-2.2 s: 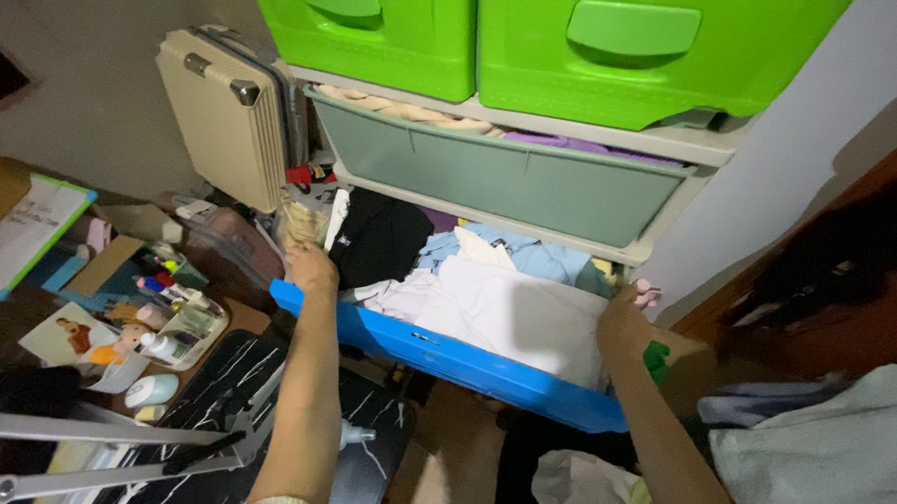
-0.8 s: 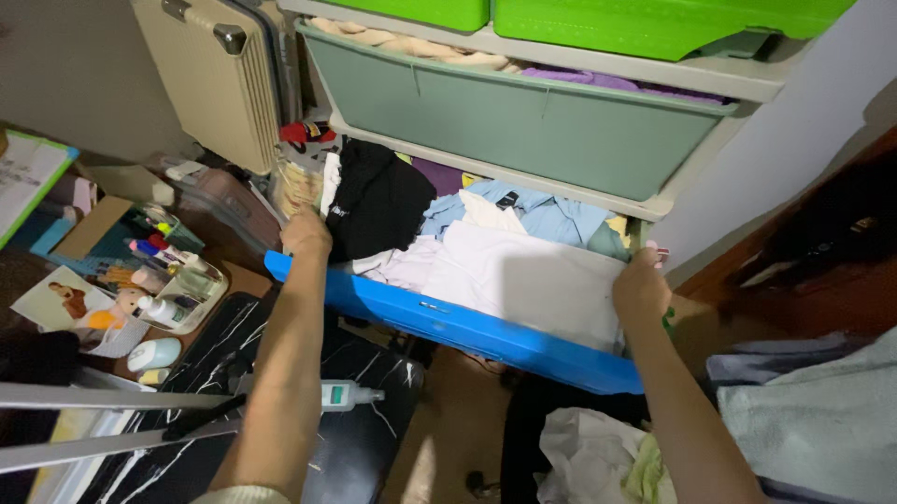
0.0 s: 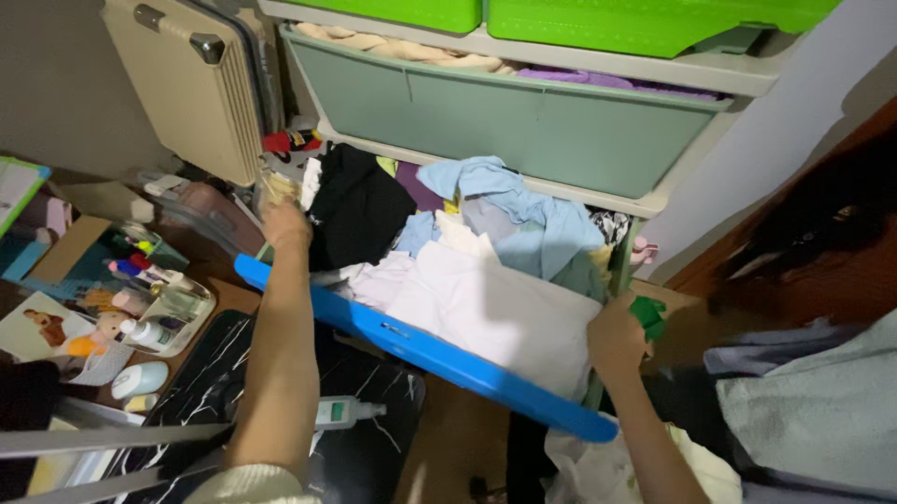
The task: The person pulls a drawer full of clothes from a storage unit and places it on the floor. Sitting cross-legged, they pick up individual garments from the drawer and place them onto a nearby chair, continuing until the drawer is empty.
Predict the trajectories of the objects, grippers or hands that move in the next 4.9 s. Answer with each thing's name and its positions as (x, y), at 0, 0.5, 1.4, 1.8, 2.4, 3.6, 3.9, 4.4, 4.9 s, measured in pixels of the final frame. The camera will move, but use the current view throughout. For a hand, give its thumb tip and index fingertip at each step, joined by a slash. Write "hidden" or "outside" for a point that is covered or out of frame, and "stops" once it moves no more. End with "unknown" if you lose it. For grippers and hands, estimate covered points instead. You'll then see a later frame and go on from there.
green drawer with blue front: (442, 273) (444, 287) (478, 317) (511, 347) (540, 373) outside outside outside outside
large folded white shirt: (493, 311) (485, 337) (507, 381) (551, 419) (571, 463) outside outside outside outside
small white garment: (465, 235) (462, 264) (483, 284) (519, 315) (541, 345) outside outside outside outside
light blue garment: (519, 217) (514, 254) (546, 287) (593, 317) (630, 354) outside outside outside outside
left hand: (291, 205)/(288, 201) (290, 206)/(287, 203) (328, 204)/(306, 210) (346, 233)/(317, 232) (357, 235)/(335, 235) (326, 331)/(293, 323) (286, 486)/(263, 491) outside outside
right hand: (608, 308)/(621, 306) (608, 316)/(625, 323) (646, 369)/(652, 367) (703, 399)/(706, 414) (738, 467)/(751, 473) outside outside outside outside

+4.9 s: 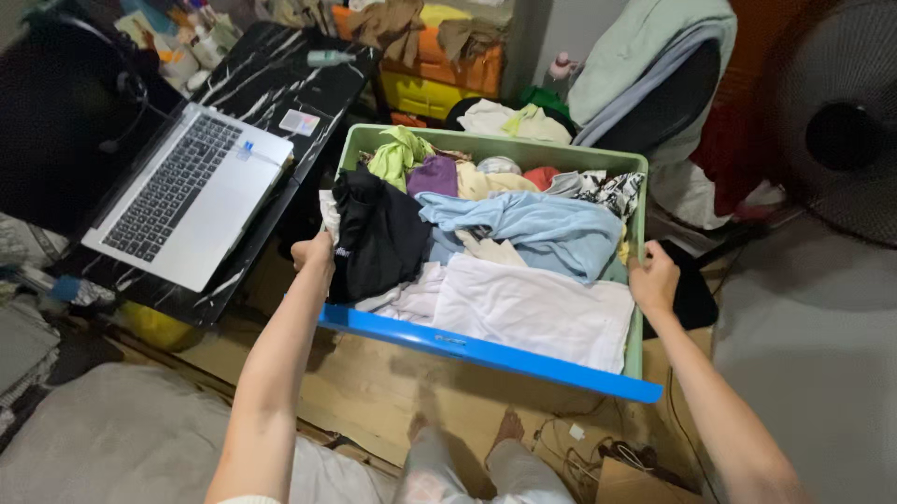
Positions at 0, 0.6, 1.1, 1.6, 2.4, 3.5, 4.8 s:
green drawer with blue front: (488, 252) (491, 305) (485, 336) (491, 347) (495, 336) (499, 323) (499, 323)
large folded white shirt: (533, 311) (530, 357) (524, 381) (524, 381) (525, 365) (519, 353) (519, 353)
small white garment: (491, 249) (499, 288) (496, 323) (500, 330) (504, 320) hidden (507, 312)
light blue garment: (533, 228) (551, 202) (533, 254) (525, 280) (519, 289) (494, 357) (494, 357)
left hand: (329, 234)/(321, 246) (360, 248)/(351, 257) (374, 291)/(365, 303) (396, 297)/(387, 312) (413, 293)/(400, 294) (490, 300)/(483, 288) (468, 307)/(457, 281)
right hand: (633, 257)/(636, 254) (623, 300)/(627, 294) (599, 321)/(610, 311) (587, 333)/(594, 332) (578, 329)/(584, 329) (479, 319)/(486, 300) (503, 330)/(514, 301)

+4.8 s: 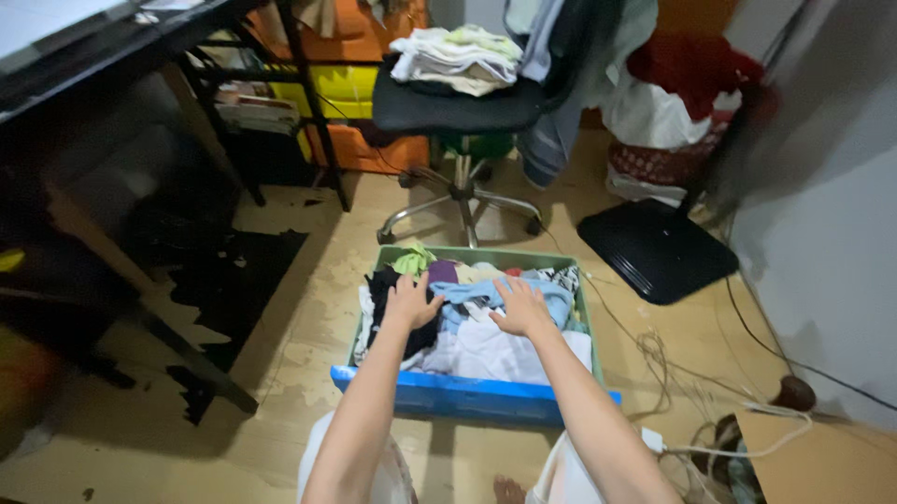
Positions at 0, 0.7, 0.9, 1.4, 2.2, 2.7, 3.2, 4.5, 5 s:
large folded white shirt: (512, 354) (512, 354) (512, 354) (512, 354) (512, 354) (519, 331) (505, 304) (485, 276) (464, 85)
left hand: (442, 299)/(424, 272) (438, 269)/(420, 238) (436, 277)/(418, 242) (439, 320)/(429, 290) (459, 319)/(449, 301) (485, 312)/(467, 307) (472, 264)/(469, 269) (437, 243)/(423, 231) (401, 47)/(404, 33)
right hand: (491, 318)/(496, 280) (503, 295)/(499, 261) (517, 294)/(513, 255) (534, 331)/(527, 288) (527, 324)/(519, 301) (519, 312)/(509, 305) (511, 294)/(521, 265) (530, 275)/(534, 262) (525, 63)/(507, 51)

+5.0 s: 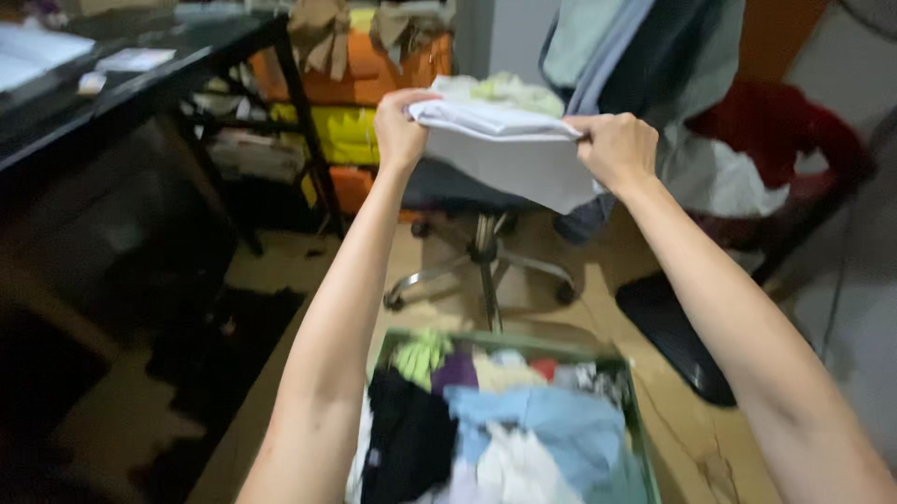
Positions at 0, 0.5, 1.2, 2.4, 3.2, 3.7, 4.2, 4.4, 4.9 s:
large folded white shirt: (502, 144) (487, 99) stops
small white garment: (521, 469) (521, 469) (521, 469) (521, 469) (521, 469) (521, 469) (521, 469) (521, 469) (550, 441)
left hand: (432, 109)/(437, 93) (450, 139)/(432, 103) (455, 152)/(443, 121) (460, 306)/(447, 270) (460, 384)/(452, 352) (475, 426)/(451, 363) (497, 424)/(487, 365) (502, 411)/(487, 364) (524, 431)/(528, 372)
right hand: (586, 136)/(564, 119) (541, 128)/(526, 98) (528, 147)/(522, 109) (502, 329)/(494, 296) (509, 399)/(508, 348) (510, 434)/(534, 367) (515, 456)/(531, 390) (515, 450)/(535, 389) (551, 447)/(553, 420)

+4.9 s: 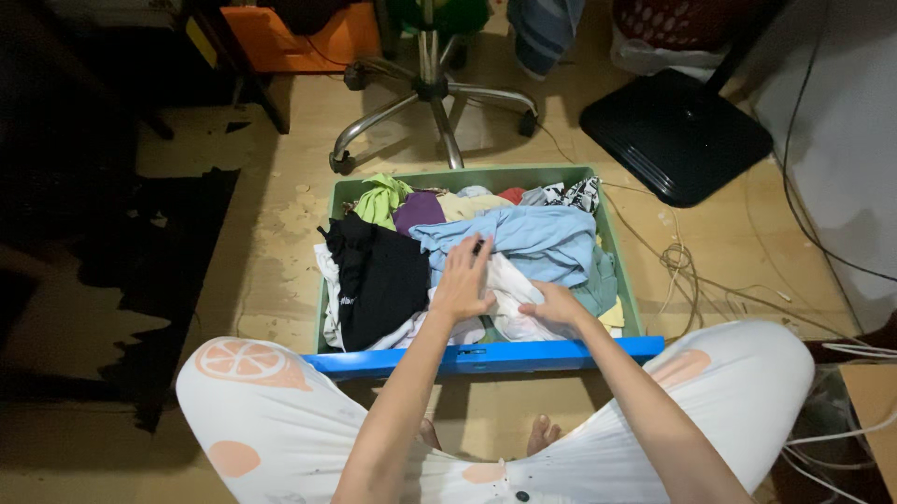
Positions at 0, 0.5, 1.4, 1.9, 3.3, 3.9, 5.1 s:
small white garment: (519, 301) (493, 252) (453, 250) (439, 273) outside outside outside
light blue garment: (526, 241) (535, 255) (531, 246) (530, 169) outside (477, 5) (477, 5)
teal garment: (596, 287) (596, 287) (596, 287) (596, 287) (596, 287) (596, 287) (536, 296)
left hand: (492, 298)/(488, 237) (465, 237)/(464, 230) (442, 222)/(429, 223) (423, 224)/(441, 234) (361, 8)/outside (390, 16)/outside (464, 295)/(457, 258)
right hand: (521, 309)/(520, 284) (520, 229)/(530, 209) (541, 266)/(550, 209) (580, 135)/(580, 96) outside (421, 35)/outside (540, 294)/(555, 258)

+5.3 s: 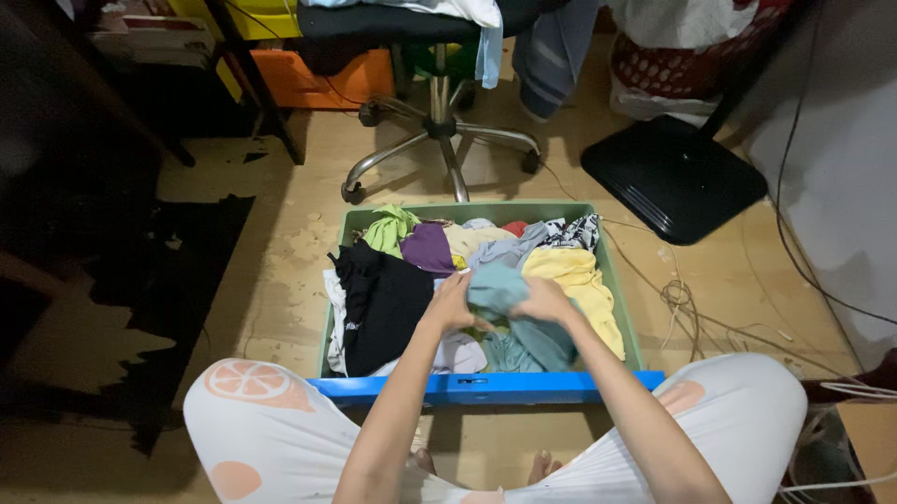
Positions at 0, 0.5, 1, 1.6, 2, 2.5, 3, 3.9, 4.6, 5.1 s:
teal garment: (519, 315) (460, 307) (474, 284) outside outside stops
yellow garment with white lace: (577, 291) (577, 291) (577, 291) (577, 291) (577, 291) (577, 291) (555, 316) (440, 247) (443, 281) (404, 206)
left hand: (486, 327)/(478, 279) (457, 283)/(448, 278) (443, 221)/(457, 225) (392, 118)/(403, 129) (442, 141)/(428, 103) (488, 299)/(478, 250) (491, 315)/(478, 257) (446, 258)/(435, 236) (420, 229)/(421, 231) (373, 184)/(370, 178)
right hand: (512, 313)/(515, 285) (499, 271)/(512, 241) (457, 259)/(476, 210) outside (474, 125)/(478, 87) (555, 306)/(546, 268) (553, 321)/(550, 299) (475, 233)/(476, 219) (468, 244)/(476, 244) (460, 194)/(455, 203)

